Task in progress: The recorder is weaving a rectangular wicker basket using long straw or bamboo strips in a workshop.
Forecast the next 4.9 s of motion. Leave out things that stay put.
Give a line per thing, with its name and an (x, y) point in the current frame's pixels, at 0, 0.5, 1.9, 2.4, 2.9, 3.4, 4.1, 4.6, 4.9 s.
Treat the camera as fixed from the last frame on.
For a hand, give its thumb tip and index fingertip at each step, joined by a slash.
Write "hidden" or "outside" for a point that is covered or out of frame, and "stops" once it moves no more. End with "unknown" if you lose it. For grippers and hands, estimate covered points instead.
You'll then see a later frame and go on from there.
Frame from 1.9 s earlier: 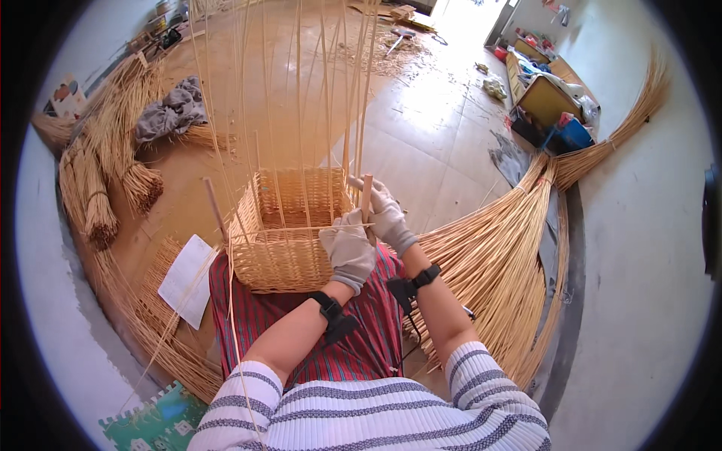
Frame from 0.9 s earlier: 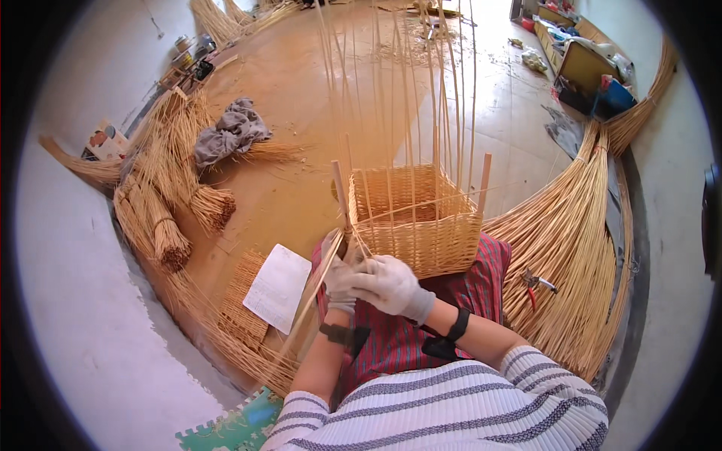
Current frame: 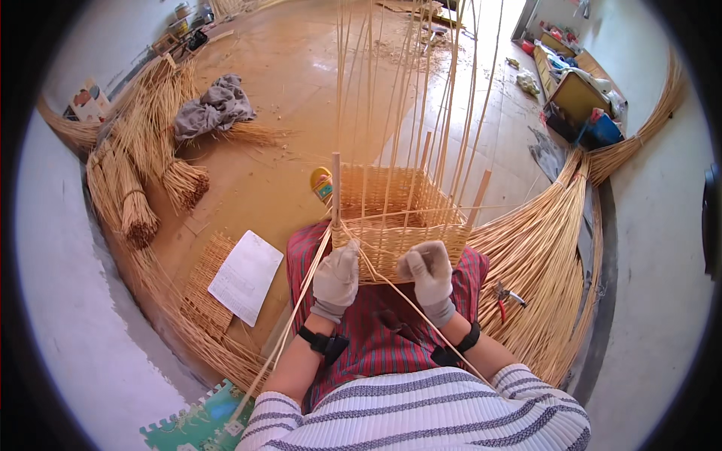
left hand: (353, 259)/(355, 241) (368, 272)/(374, 250) (436, 249)/(450, 221) (355, 245)/(351, 241) (345, 241)/(336, 216) (359, 231)/(354, 223) (391, 254)/(394, 222) (421, 253)/(433, 223) (423, 251)/(435, 224)
right hand: (405, 262)/(408, 260) (416, 227)/(418, 225) (478, 215)/(480, 204) (444, 244)/(448, 229) (357, 284)/(352, 270) (396, 206)/(396, 194) (423, 204)/(422, 190) (462, 204)/(459, 188) (491, 246)/(493, 229)

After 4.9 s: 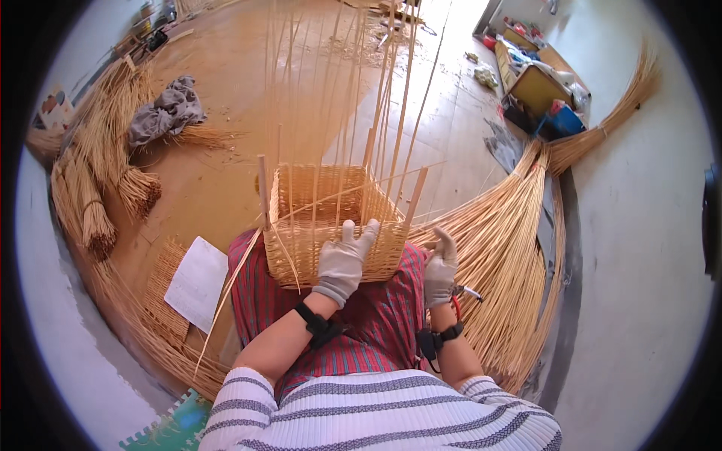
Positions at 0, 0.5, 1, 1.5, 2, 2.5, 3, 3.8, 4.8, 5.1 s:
left hand: (360, 250)/(370, 221) (277, 256)/(263, 227) (306, 261)/(305, 222) (333, 254)/(337, 219) (325, 248)/(320, 230) (271, 245)/(263, 240) (281, 225)/(277, 216) (319, 248)/(333, 217) (304, 226)/(283, 222) (308, 218)/(284, 222)
right hand: (435, 241)/(436, 223) (321, 219)/(315, 207) (343, 212)/(347, 201) (375, 221)/(377, 201) (431, 252)/(435, 242) (274, 283)/(262, 271) (298, 193)/(297, 160) (383, 231)/(387, 214) (355, 224)/(353, 219) (316, 170)/(313, 149)

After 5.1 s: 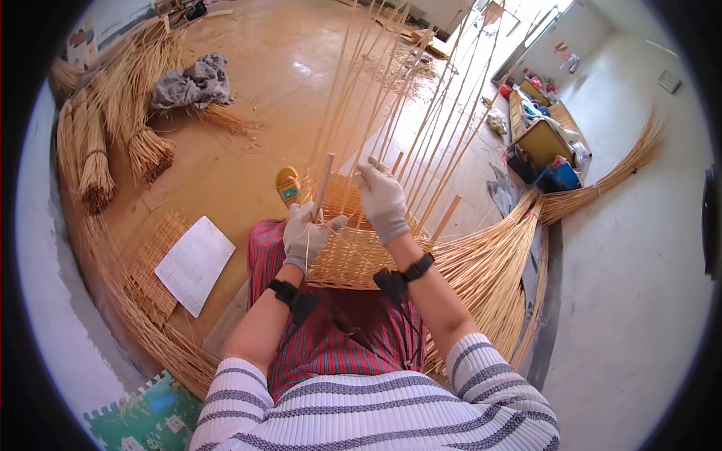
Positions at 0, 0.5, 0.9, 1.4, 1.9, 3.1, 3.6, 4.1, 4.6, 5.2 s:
rectangular wicker basket: (361, 231) (365, 231) (365, 232) (360, 232) (360, 234) (368, 237) (365, 232) (350, 219) (308, 226) (368, 231)
left hand: (345, 221)/(319, 220) (322, 227)/(303, 214) (321, 229)/(318, 204) (317, 223)/(315, 213) (309, 220)/(307, 213) (313, 223)/(316, 219) (290, 261)/(291, 249) (321, 284)/(321, 268) (318, 310)/(298, 292) (333, 293)/(326, 275)
right hand: (365, 178)/(367, 159) (325, 277)/(317, 255) (369, 271)/(364, 264) (380, 201)/(381, 203) (338, 233)/(337, 206) (326, 221)/(333, 228) (325, 262)/(329, 260) (348, 262)/(345, 254) (322, 268)/(318, 263) (423, 298)/(417, 292)

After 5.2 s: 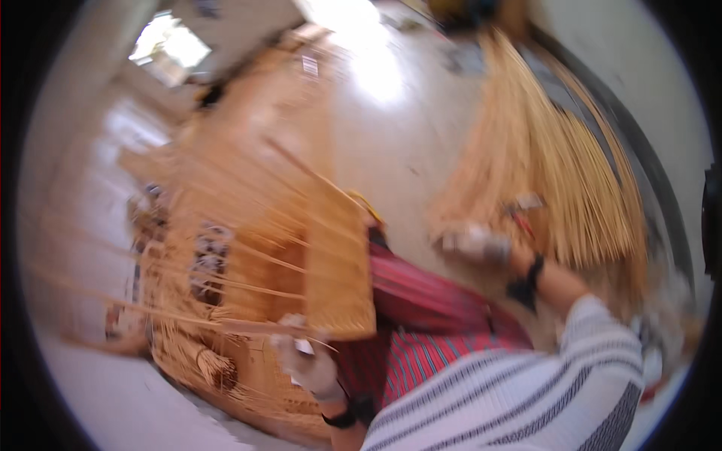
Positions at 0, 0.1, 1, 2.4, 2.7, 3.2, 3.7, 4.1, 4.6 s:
rectangular wicker basket: (302, 268) (321, 262) (328, 250) (271, 295) (272, 293) (272, 292) (276, 289) stops
red-handled pruning shears: (520, 214) (520, 214) (514, 212) (424, 258) (374, 282) (321, 290) (307, 283) (306, 284) (319, 282)
left hand: (317, 327)/(298, 321) (308, 327)/(294, 317) (294, 303)/(273, 296) (304, 318)/(296, 320) (302, 321)/(296, 317) (307, 327)/(304, 319) (312, 326)/(306, 312) stops
right hand: (444, 246)/(433, 246) (499, 245)/(497, 244) (516, 230)/(522, 202) (437, 275)/(431, 258) (412, 279)/(388, 252) (372, 277)/(339, 257) (362, 261)/(320, 254) (357, 262)/(320, 256) (366, 262)/(333, 254)

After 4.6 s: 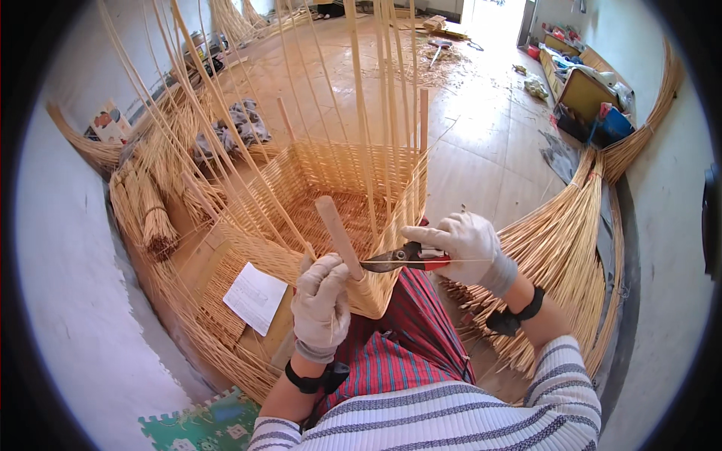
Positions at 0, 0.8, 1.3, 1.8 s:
rectangular wicker basket: (329, 222) (344, 213) stops
red-handled pruning shears: (408, 258) (420, 270) (425, 270) (428, 269)
left hand: (335, 285)/(348, 268) (362, 275)/(346, 268) stops
right hand: (426, 261)/(408, 233) (410, 278)/(402, 276) (417, 276)/(405, 274) (420, 276)/(408, 274)

